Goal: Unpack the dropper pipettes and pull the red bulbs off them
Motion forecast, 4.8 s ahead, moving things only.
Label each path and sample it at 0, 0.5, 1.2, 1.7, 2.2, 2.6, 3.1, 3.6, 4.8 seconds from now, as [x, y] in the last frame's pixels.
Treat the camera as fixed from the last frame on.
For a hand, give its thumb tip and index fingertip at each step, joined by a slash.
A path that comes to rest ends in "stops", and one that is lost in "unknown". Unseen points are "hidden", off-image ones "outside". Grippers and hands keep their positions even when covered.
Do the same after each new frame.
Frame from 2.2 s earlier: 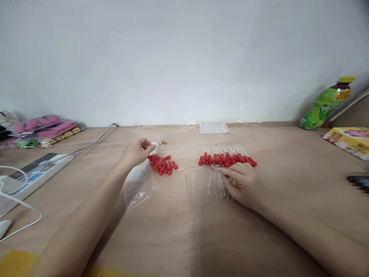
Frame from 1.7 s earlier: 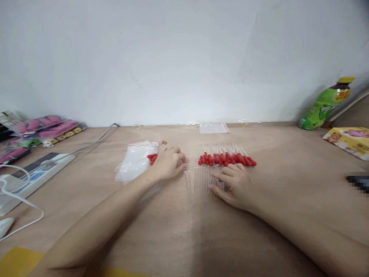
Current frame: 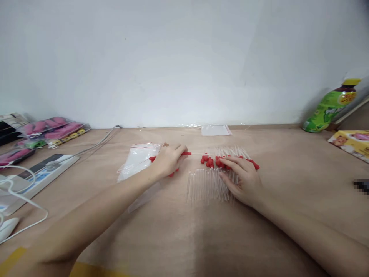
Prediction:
clear glass dropper pipette: [196, 154] [205, 180] [207, 187] [215, 180] [218, 168] [218, 177] hidden hidden hidden
red rubber bulb: [186, 154] [196, 179] [200, 187] [190, 180] [167, 148] [167, 153] [169, 156] hidden hidden
clear glass dropper pipette: hidden hidden hidden hidden [204, 154] [204, 154] [204, 154] [204, 154] [196, 145]
red rubber bulb: hidden [203, 160] [203, 160] [203, 160] [203, 160] [203, 160] [203, 160] [203, 160] [192, 155]
left hand: [184, 155]/[185, 154] [197, 182]/[199, 178] [202, 188]/[203, 186] [191, 179]/[192, 179] [168, 151]/[168, 144] [170, 154]/[170, 155] [173, 159]/[173, 157] [175, 154]/[173, 156] [195, 153]/[191, 155]
right hand: [223, 173]/[220, 160] [214, 184]/[208, 181] [214, 191]/[206, 187] [226, 185]/[216, 179] [225, 173]/[219, 169] [219, 177]/[214, 176] [208, 192]/[207, 184] [206, 206]/[205, 184] [222, 177]/[220, 175]

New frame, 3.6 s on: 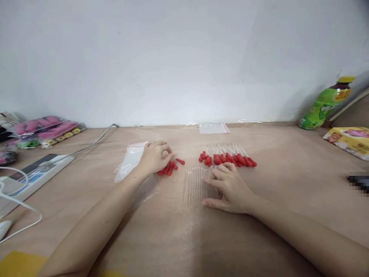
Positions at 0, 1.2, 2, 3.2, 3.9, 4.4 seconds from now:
clear glass dropper pipette: [202, 152] [194, 143] [208, 178] [226, 159] [214, 182] hidden
red rubber bulb: [201, 158] [190, 153] [200, 177] [167, 146] [160, 158] hidden
left hand: [173, 153]/[170, 155] [193, 151]/[188, 153] [198, 180]/[203, 176] [166, 146]/[168, 146] [169, 157]/[165, 156] [189, 155]/[185, 157]
right hand: [204, 205]/[203, 183] [219, 175]/[218, 173] [214, 180]/[212, 178] [232, 164]/[227, 156] [209, 180]/[210, 182] [202, 190]/[206, 180]

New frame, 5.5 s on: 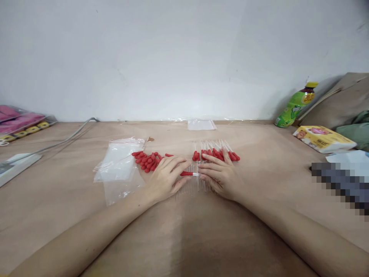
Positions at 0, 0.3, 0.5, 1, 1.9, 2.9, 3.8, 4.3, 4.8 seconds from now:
clear glass dropper pipette: [197, 175] [196, 177] [197, 179] [217, 153] [213, 176] hidden hidden hidden hidden
red rubber bulb: [186, 174] [189, 177] [189, 179] [162, 153] [145, 143] hidden hidden hidden hidden
clear glass dropper pipette: hidden hidden hidden hidden [195, 147] [193, 146] [198, 176] [198, 181] [200, 182]
red rubber bulb: hidden hidden hidden [194, 157] [194, 157] [192, 157] [189, 175] [194, 181] [192, 182]
left hand: [188, 177]/[191, 167] [192, 179]/[191, 178] [191, 179]/[189, 180] [166, 155]/[167, 155] [154, 143]/[148, 148] [192, 150]/[188, 156] [184, 180]/[186, 178] [193, 183]/[197, 178] [191, 181]/[193, 180]
right hand: [203, 176]/[198, 174] [202, 181]/[196, 178] [204, 183]/[198, 178] [225, 158]/[219, 153] [209, 184]/[210, 173] [216, 172]/[213, 168] [207, 178]/[202, 171] [202, 187]/[198, 180] [211, 186]/[204, 181]

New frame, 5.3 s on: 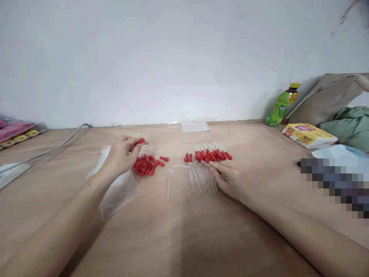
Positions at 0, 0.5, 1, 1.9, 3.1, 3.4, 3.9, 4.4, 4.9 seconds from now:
clear glass dropper pipette: [209, 165] [207, 176] hidden hidden hidden hidden hidden hidden hidden
red rubber bulb: [140, 142] [136, 153] hidden hidden hidden hidden hidden hidden hidden
clear glass dropper pipette: [187, 149] [187, 149] [187, 149] [182, 158] [194, 174] [194, 178] [193, 183] [200, 179] [215, 169]
red rubber bulb: [186, 158] [186, 158] [186, 158] [171, 166] [185, 173] [187, 178] [187, 183] [178, 177] [132, 140]
left hand: [141, 144]/[144, 140] [147, 156]/[142, 156] [183, 155]/[179, 158] [169, 169]/[169, 168] [179, 176]/[186, 171] [187, 183]/[190, 176] [189, 184]/[183, 187] [179, 177]/[174, 185] [134, 144]/[136, 139]
right hand: [215, 171]/[208, 165] [206, 177]/[202, 172] [204, 180]/[203, 169] [210, 172]/[210, 173] [201, 176]/[197, 167] [199, 177]/[199, 178] [199, 186]/[199, 185] [209, 180]/[205, 178] [218, 170]/[213, 169]

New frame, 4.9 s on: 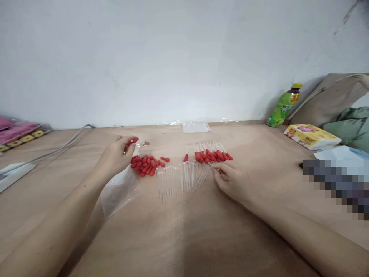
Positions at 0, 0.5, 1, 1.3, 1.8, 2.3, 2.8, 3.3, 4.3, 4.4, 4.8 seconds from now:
clear glass dropper pipette: [215, 169] [206, 180] hidden hidden hidden hidden hidden hidden hidden hidden hidden
red rubber bulb: [133, 141] [132, 152] [137, 153] hidden hidden hidden hidden hidden hidden hidden hidden
clear glass dropper pipette: [187, 149] [187, 149] [187, 149] [187, 149] [186, 149] [182, 164] [191, 177] [188, 183] [193, 186] [215, 174] [209, 169]
red rubber bulb: [186, 158] [186, 158] [186, 158] [186, 158] [184, 157] [167, 166] [182, 174] [186, 179] [182, 184] [168, 168] [149, 149]
left hand: [135, 145]/[137, 140] [142, 155]/[137, 153] [145, 153]/[142, 153] [182, 156]/[177, 158] [184, 155]/[179, 160] [168, 168]/[169, 165] [180, 177]/[182, 172] [187, 184]/[192, 176] [178, 184]/[184, 181] [170, 176]/[175, 173] [150, 152]/[153, 148]
right hand: [218, 171]/[213, 170] [208, 181]/[205, 176] [209, 176]/[205, 175] [207, 178]/[204, 179] [207, 182]/[204, 185] [211, 173]/[207, 172] [199, 177]/[192, 165] [197, 186]/[189, 176] [211, 186]/[199, 181] [217, 175]/[207, 168] [211, 169]/[205, 166]

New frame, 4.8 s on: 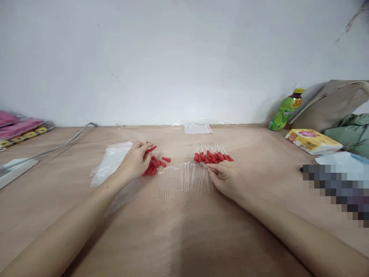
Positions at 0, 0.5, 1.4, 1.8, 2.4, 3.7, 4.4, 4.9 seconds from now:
clear glass dropper pipette: [212, 169] [202, 180] hidden hidden hidden hidden hidden hidden
red rubber bulb: [152, 148] [154, 158] hidden hidden hidden hidden hidden hidden
clear glass dropper pipette: [198, 150] [198, 150] [194, 147] [196, 180] [190, 183] [210, 169] [202, 181] hidden
red rubber bulb: [196, 158] [196, 158] [189, 152] [182, 180] [186, 183] [153, 153] hidden hidden
left hand: [152, 152]/[155, 148] [162, 157]/[154, 160] [187, 153]/[184, 157] [177, 182]/[177, 179] [187, 186]/[189, 184] [153, 155]/[156, 148] [179, 165]/[175, 164] [200, 161]/[194, 161]
right hand: [212, 170]/[206, 168] [199, 181]/[197, 171] [211, 170]/[209, 157] [201, 187]/[196, 174] [196, 190]/[190, 181] [214, 174]/[206, 168] [197, 192]/[197, 173] [201, 194]/[195, 177]

